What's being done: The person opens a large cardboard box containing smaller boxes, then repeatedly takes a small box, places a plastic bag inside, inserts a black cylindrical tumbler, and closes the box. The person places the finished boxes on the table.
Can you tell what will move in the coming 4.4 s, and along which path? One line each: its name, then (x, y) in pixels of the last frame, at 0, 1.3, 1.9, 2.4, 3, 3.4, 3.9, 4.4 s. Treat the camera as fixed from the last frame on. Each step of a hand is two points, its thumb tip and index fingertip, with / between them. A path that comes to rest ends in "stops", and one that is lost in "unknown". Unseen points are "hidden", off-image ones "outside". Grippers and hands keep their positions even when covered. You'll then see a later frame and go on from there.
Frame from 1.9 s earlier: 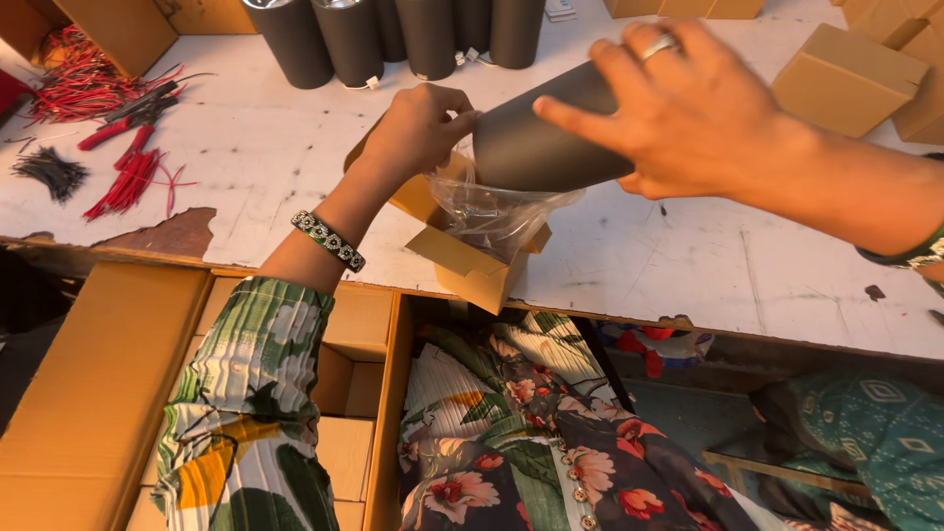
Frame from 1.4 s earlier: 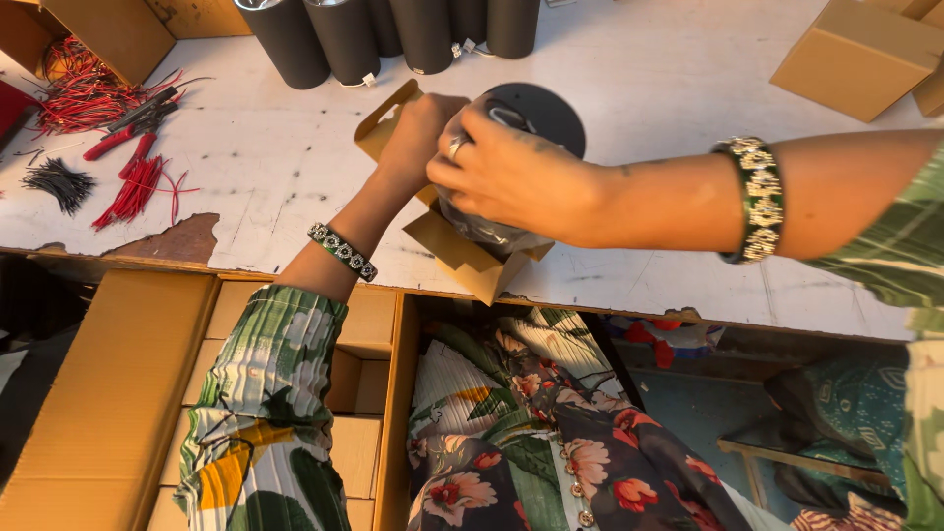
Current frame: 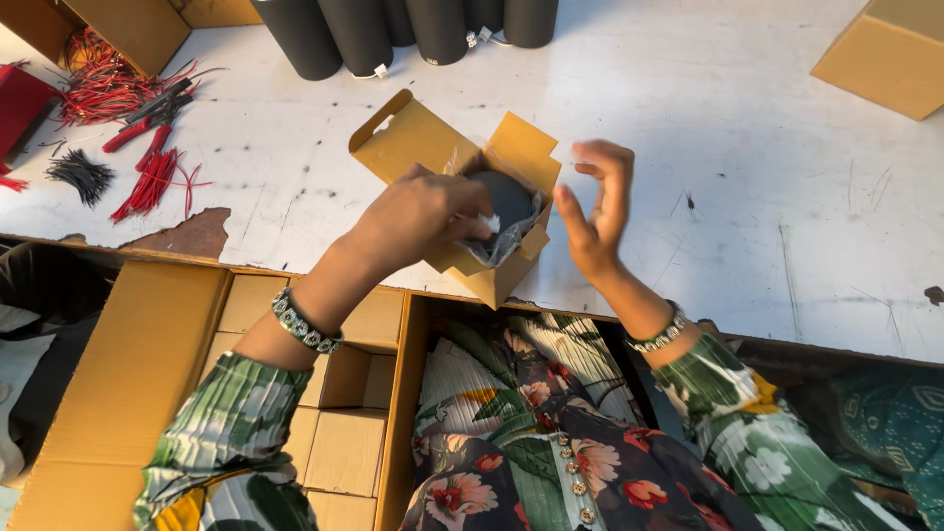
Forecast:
small cardboard box: (490, 236) (491, 238) (482, 232) (484, 227) (493, 219) stops
left hand: (483, 230)/(478, 209) (498, 265)/(487, 265) (444, 222)/(413, 189) (474, 211)/(437, 166) (503, 247)/(497, 225) (498, 240)/(497, 222) (502, 257)/(504, 237) (504, 267)/(509, 240)
right hand: (559, 186)/(579, 151) (508, 250)/(515, 243) (525, 173)/(507, 153) (540, 207)/(523, 203) (531, 277)/(540, 242) (526, 282)/(550, 274) (536, 264)/(542, 268) (532, 266)/(545, 257)

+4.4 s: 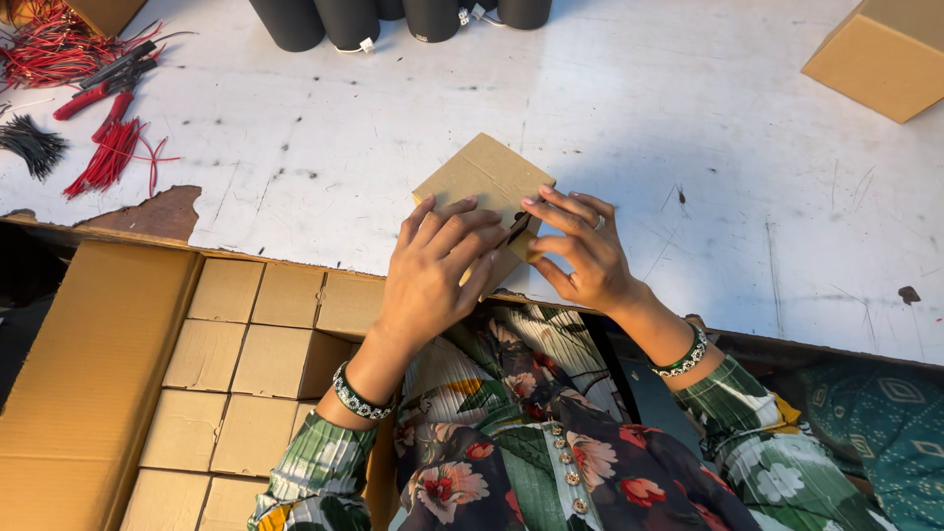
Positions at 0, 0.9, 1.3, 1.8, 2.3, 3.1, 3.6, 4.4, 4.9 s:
small cardboard box: (484, 204) (491, 210) (489, 209) (486, 211) (474, 235) (798, 163) (820, 166) (820, 166) (824, 157)
closed small cardboard box: (879, 58) (879, 58) (879, 58) (879, 58) (879, 58) (879, 58) outside (894, 52) (854, 26)
left hand: (495, 256)/(502, 229) (516, 273)/(509, 253) (516, 271)/(510, 251) (512, 271)/(506, 251) (485, 278)/(480, 262) (455, 276)/(455, 260) (559, 293)/(548, 264) (539, 312)/(532, 287) (557, 295)/(551, 272)
right hand: (523, 255)/(537, 247) (529, 271)/(531, 247) (532, 274)/(536, 253) (514, 253)/(517, 222) (498, 281)/(415, 194) (786, 154)/(857, 83) (898, 108)/outside (925, 72)/outside (794, 163)/(812, 113)

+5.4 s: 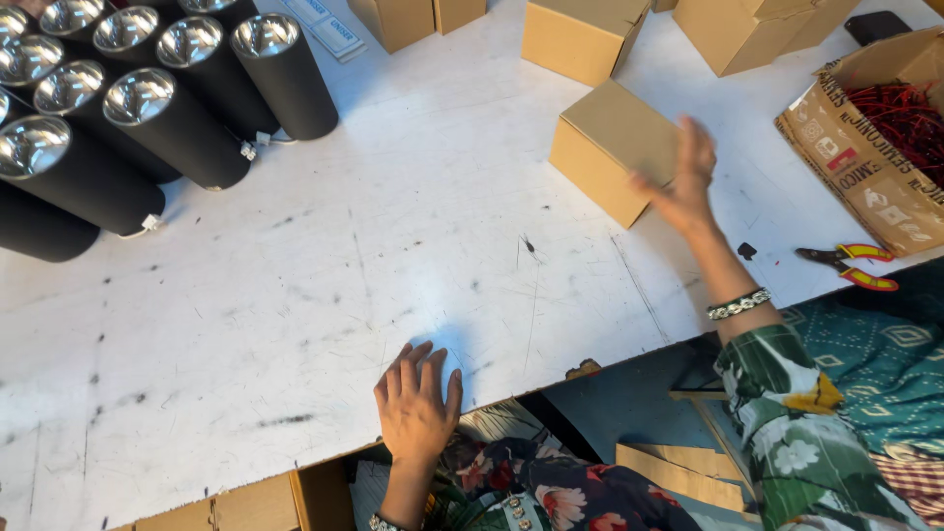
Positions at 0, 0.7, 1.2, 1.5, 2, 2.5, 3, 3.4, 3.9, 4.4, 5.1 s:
small cardboard box: (617, 150) (578, 45) (574, 89) stops
small cardboard box: outside outside outside outside outside outside outside (382, 383) (396, 362) (398, 360) (431, 349)
left hand: (453, 372)/(439, 352) (448, 384)/(435, 364) (457, 366)/(441, 345) (437, 361)/(422, 337) outside (283, 518)/outside outside (470, 398)/(386, 317) (451, 408)/(408, 363) (448, 401)/(410, 393) (462, 410)/(447, 390)
right hand: (637, 173)/(680, 125) (573, 75)/(582, 30) (541, 172)/(546, 114) (531, 281)/(518, 235) (486, 352)/(473, 328) (482, 364)/(472, 347) (481, 357)/(467, 341) (463, 415)/(457, 367) (416, 401)/(404, 336) (424, 382)/(413, 330) (463, 359)/(420, 284)

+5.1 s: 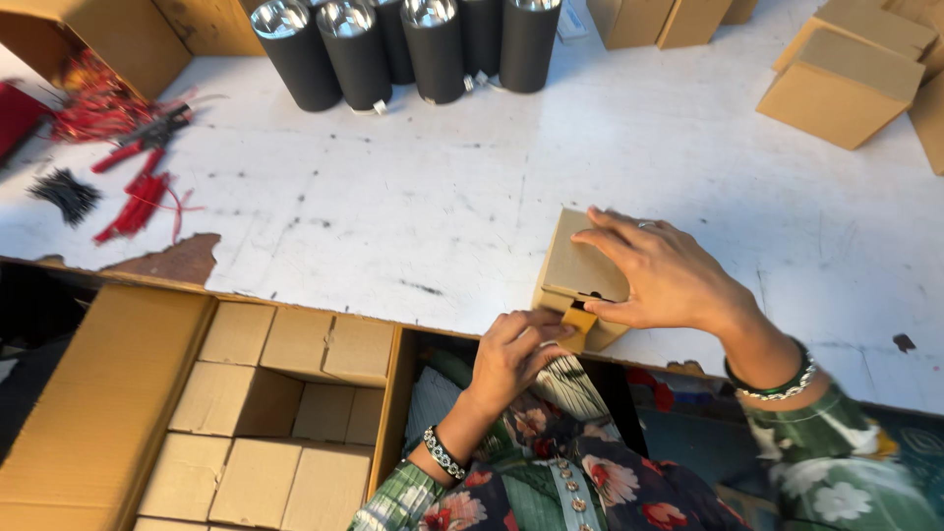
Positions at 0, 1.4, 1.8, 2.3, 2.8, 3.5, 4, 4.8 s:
small cardboard box: (587, 277) (608, 293) (604, 294) (586, 270) (563, 272) (572, 270) (561, 282) (584, 304)
left hand: (567, 355)/(565, 331) (590, 373)/(601, 312) (590, 362)/(592, 324) (584, 331)/(575, 286) (509, 296)/(487, 264) (504, 287)/(485, 256) (526, 237)/(537, 228) (537, 219)/(529, 185)
right hand: (592, 310)/(582, 232) (639, 165)/(615, 143) (630, 198)/(621, 174) (593, 290)/(591, 238) (635, 279)/(649, 242) (709, 265)/(720, 255) (550, 269)/(544, 261) (562, 212)/(585, 165)

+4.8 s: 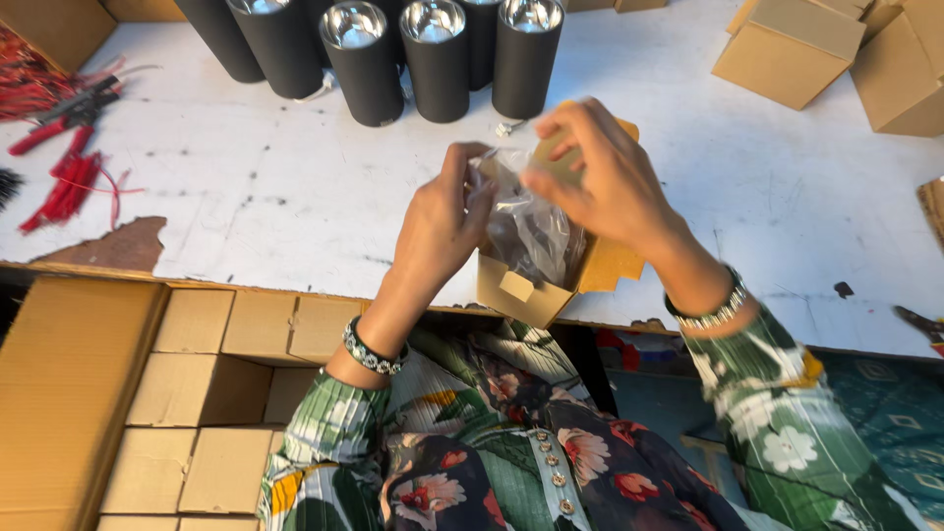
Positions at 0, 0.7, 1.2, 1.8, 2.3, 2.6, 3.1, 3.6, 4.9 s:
small cardboard box: (543, 263) (528, 248) stops
clear plastic bag: (525, 224) (534, 239) (539, 223) (521, 212) (521, 212) (522, 217) (525, 247) (530, 229) (515, 265)
black cylindrical tumbler: (527, 56) (527, 56) (527, 56) (525, 36) (734, 3) (734, 5) (562, 129) (590, 134) (551, 159)
left hand: (494, 182)/(485, 148) (511, 231)/(524, 238) (477, 211)/(498, 170) (215, 371)/(201, 330) (436, 217)/(425, 176) (509, 162)/(492, 145) (511, 142)/(505, 128) (551, 123)/(537, 125) (548, 123)/(546, 118)
right hand: (517, 172)/(537, 124) (577, 260)/(583, 275) (589, 165)/(617, 137) (491, 85)/(554, 31) (670, 91)/(718, 28) (687, 141)/outside (637, 209)/(550, 122) (637, 182)/(560, 141) (569, 222)/(505, 208)

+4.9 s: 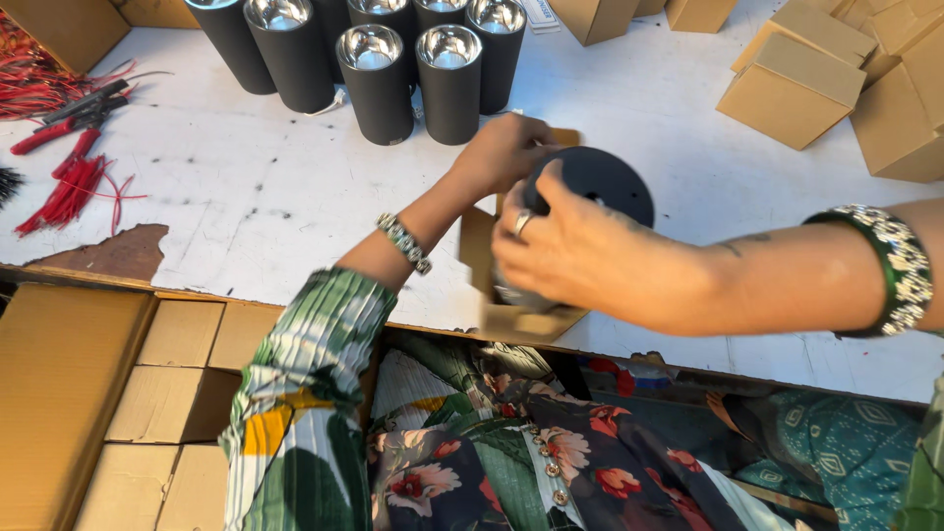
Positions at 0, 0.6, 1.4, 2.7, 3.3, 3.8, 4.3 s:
small cardboard box: (528, 288) (523, 278) (509, 273) (523, 269) (509, 300) (497, 279) (482, 284)
clear plastic bag: (519, 292) (538, 256) (513, 252) (469, 197) (541, 255) (513, 252) (492, 243)
black cylindrical tumbler: (575, 214) (601, 227) (570, 222) (587, 205) (582, 225) (528, 239) (493, 246)
left hand: (559, 154)/(557, 148) (541, 150)/(537, 155) (502, 131)/(490, 113) (537, 260)/(546, 250) (522, 212)/(520, 212) (490, 222)/(489, 216) (458, 220)/(463, 214)
right hand: (579, 258)/(515, 241) (622, 265)/(573, 196) (600, 256)/(559, 174) (572, 245)/(550, 171) (548, 229)/(524, 201) (508, 221)/(489, 193) (509, 172)/(485, 99)

